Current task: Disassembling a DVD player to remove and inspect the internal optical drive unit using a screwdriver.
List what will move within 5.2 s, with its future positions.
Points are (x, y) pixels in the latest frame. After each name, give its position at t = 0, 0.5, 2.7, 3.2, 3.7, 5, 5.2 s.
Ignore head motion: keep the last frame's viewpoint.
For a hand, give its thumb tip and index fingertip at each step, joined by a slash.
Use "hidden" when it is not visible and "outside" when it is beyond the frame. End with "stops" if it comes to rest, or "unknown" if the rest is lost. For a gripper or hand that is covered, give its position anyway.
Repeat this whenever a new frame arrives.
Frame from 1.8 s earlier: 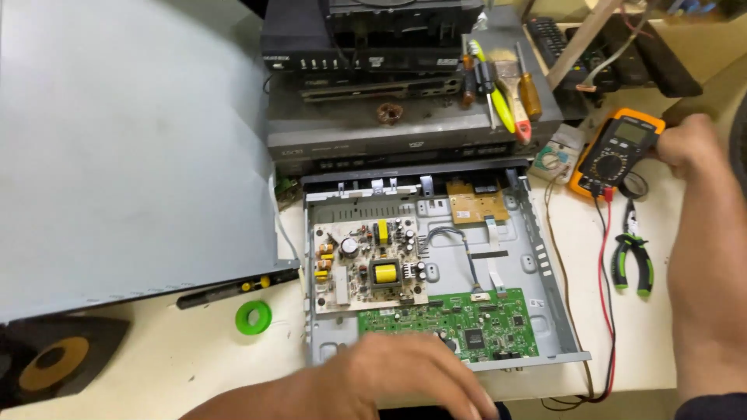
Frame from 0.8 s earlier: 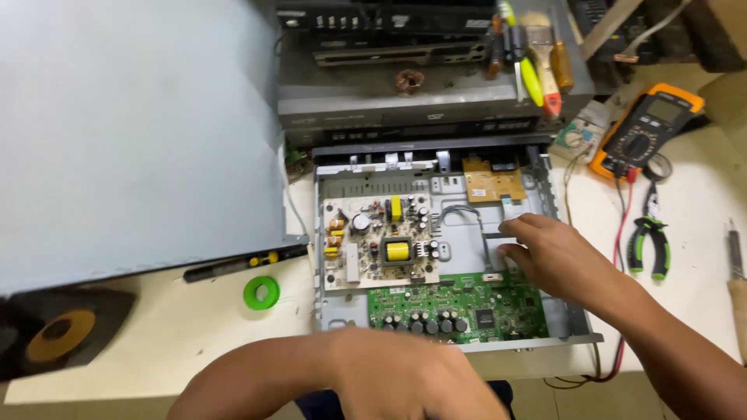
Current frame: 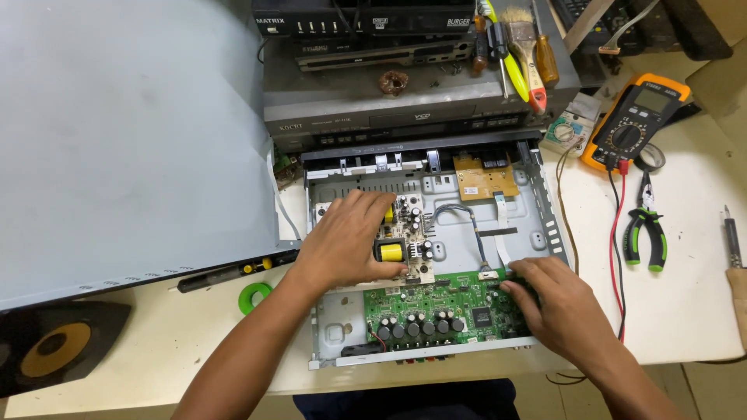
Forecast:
black optical drive unit: hidden hidden outside (509, 199) (506, 216) (488, 182) (482, 180)
left hand: (408, 270)/(395, 196) (402, 273)/(395, 196) (355, 23)/(317, 2) (438, 190)/(430, 157) (452, 229)/(436, 177) (426, 206)/(412, 154) (423, 205)/(407, 156)
right hand: (506, 288)/(510, 266) (501, 289)/(505, 268) outside (548, 123)/(546, 131) (519, 145)/(518, 146) (546, 245)/(561, 193) (542, 242)/(555, 201)

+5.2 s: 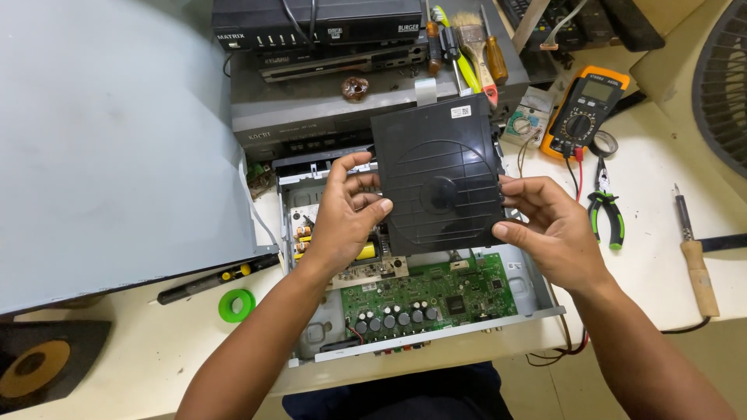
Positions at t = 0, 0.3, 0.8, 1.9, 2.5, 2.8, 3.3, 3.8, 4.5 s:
black optical drive unit: (439, 176) (436, 176) (426, 195) (403, 181) (398, 208) (365, 198) (355, 190) stops
left hand: (386, 203)/(367, 158) (370, 188)/(357, 162) (338, 163)/(347, 158) (310, 180)/(305, 153) (375, 206)/(372, 181) (347, 196)/(340, 182) (330, 183)/(329, 168) (327, 185)/(326, 170) (337, 194)/(325, 173)
right hand: (498, 229)/(507, 191) (503, 217)/(510, 182) (499, 213)/(492, 170) (467, 165)/(453, 150) (416, 129)/(406, 134) (444, 208)/(437, 186) (485, 247)/(474, 228) (439, 40)/(450, 21) (482, 58)/(496, 40)

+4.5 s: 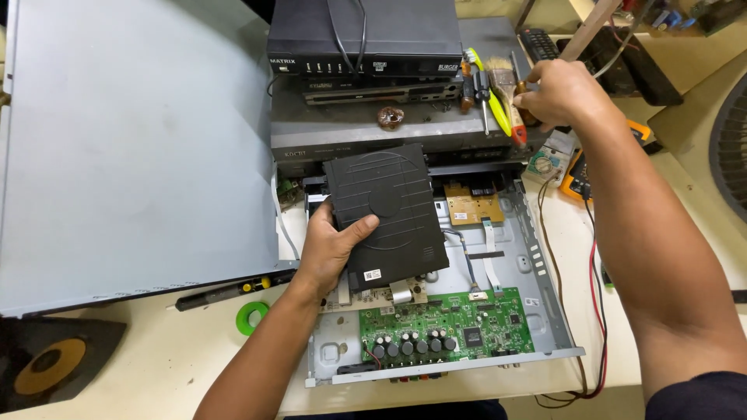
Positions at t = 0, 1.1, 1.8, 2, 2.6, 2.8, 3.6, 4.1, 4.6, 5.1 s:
black optical drive unit: (385, 216) (389, 225) (389, 224) (389, 224) (390, 226) (389, 225) (330, 175) (290, 143) (286, 159) (263, 158)
large amber-handled screwdriver: (523, 96) (507, 208) (490, 194) (490, 194) (489, 195) (487, 195) (530, 204) (494, 213) (503, 241) (503, 241)
left hand: (373, 217)/(358, 195) (375, 225)/(360, 197) (373, 221)/(365, 204) (373, 221)/(366, 204) (373, 221)/(368, 205) (373, 222)/(366, 205) (299, 183)/(306, 170) (275, 174)/(263, 169) (270, 190)/(259, 184) (249, 193)/(238, 177)
right hand: (516, 100)/(529, 84) (530, 212)/(548, 193) (503, 196)/(523, 176) (503, 196)/(523, 176) (502, 199)/(521, 179) (501, 199)/(522, 179) (556, 169)/(563, 144) (485, 215)/(492, 195) (477, 272)/(472, 258) (499, 300)/(473, 294)

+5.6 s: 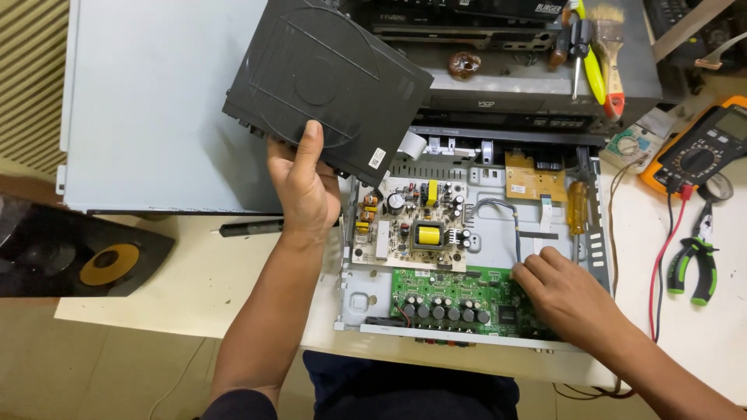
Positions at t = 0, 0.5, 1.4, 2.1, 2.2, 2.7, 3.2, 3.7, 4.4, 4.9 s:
black optical drive unit: (328, 89) (325, 84) (198, 67) (182, 56) (188, 50) (355, 87) (439, 167) (435, 169) (438, 177) (444, 194)
large amber-handled screwdriver: (577, 220) (577, 220) (577, 220) (577, 220) (577, 220) (577, 220) (590, 222) (586, 209) (590, 208) (649, 165)
left hand: (314, 124)/(300, 102) (313, 124)/(294, 98) (231, 122)/(174, 103) (216, 114)/(158, 93) (217, 114)/(164, 93) (328, 116)/(319, 94) (411, 156)/(407, 141) (408, 154)/(405, 145) (414, 167)/(412, 148) (427, 181)/(422, 163)
right hand: (541, 283)/(518, 268) (538, 282)/(519, 272) (482, 278)/(477, 271) (486, 272)/(486, 256) (489, 269)/(487, 253) (613, 217)/(609, 212) (576, 265)/(565, 249) (565, 244)/(566, 228) (577, 235)/(582, 193) (619, 174)/(609, 153)

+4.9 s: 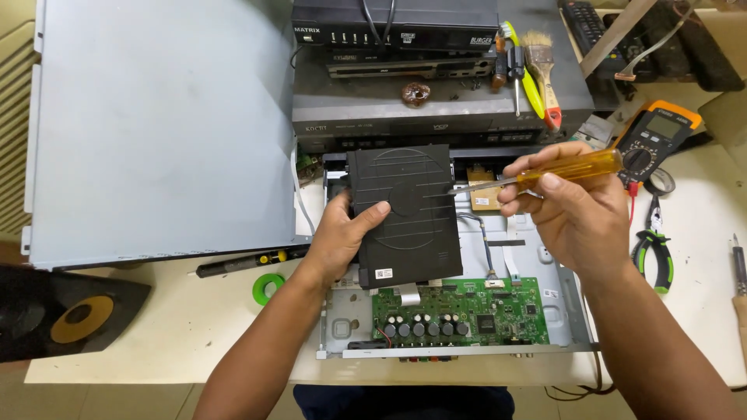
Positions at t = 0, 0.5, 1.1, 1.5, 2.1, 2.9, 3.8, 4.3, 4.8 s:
large amber-handled screwdriver: (537, 177) (501, 172) (507, 172) (502, 171) (489, 164) (488, 162) (485, 165) (485, 162) (476, 177)
right hand: (546, 182)/(535, 165) (491, 168)/(515, 154) (493, 168)/(516, 152) (489, 167)/(527, 138) (479, 146)/(500, 148) (486, 161)/(502, 149) (510, 159)/(501, 161) (495, 176)/(486, 145) (473, 176)/(500, 154)

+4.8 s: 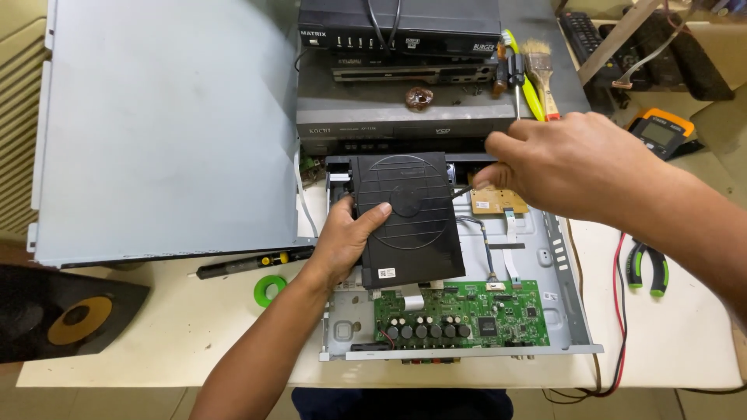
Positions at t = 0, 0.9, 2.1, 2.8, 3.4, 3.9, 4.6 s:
large amber-handled screwdriver: (486, 182) (489, 182) (527, 140) hidden hidden hidden hidden
right hand: (482, 180)/(508, 159) (483, 174)/(515, 161) (535, 129)/(537, 108) (464, 193)/(462, 196) stops

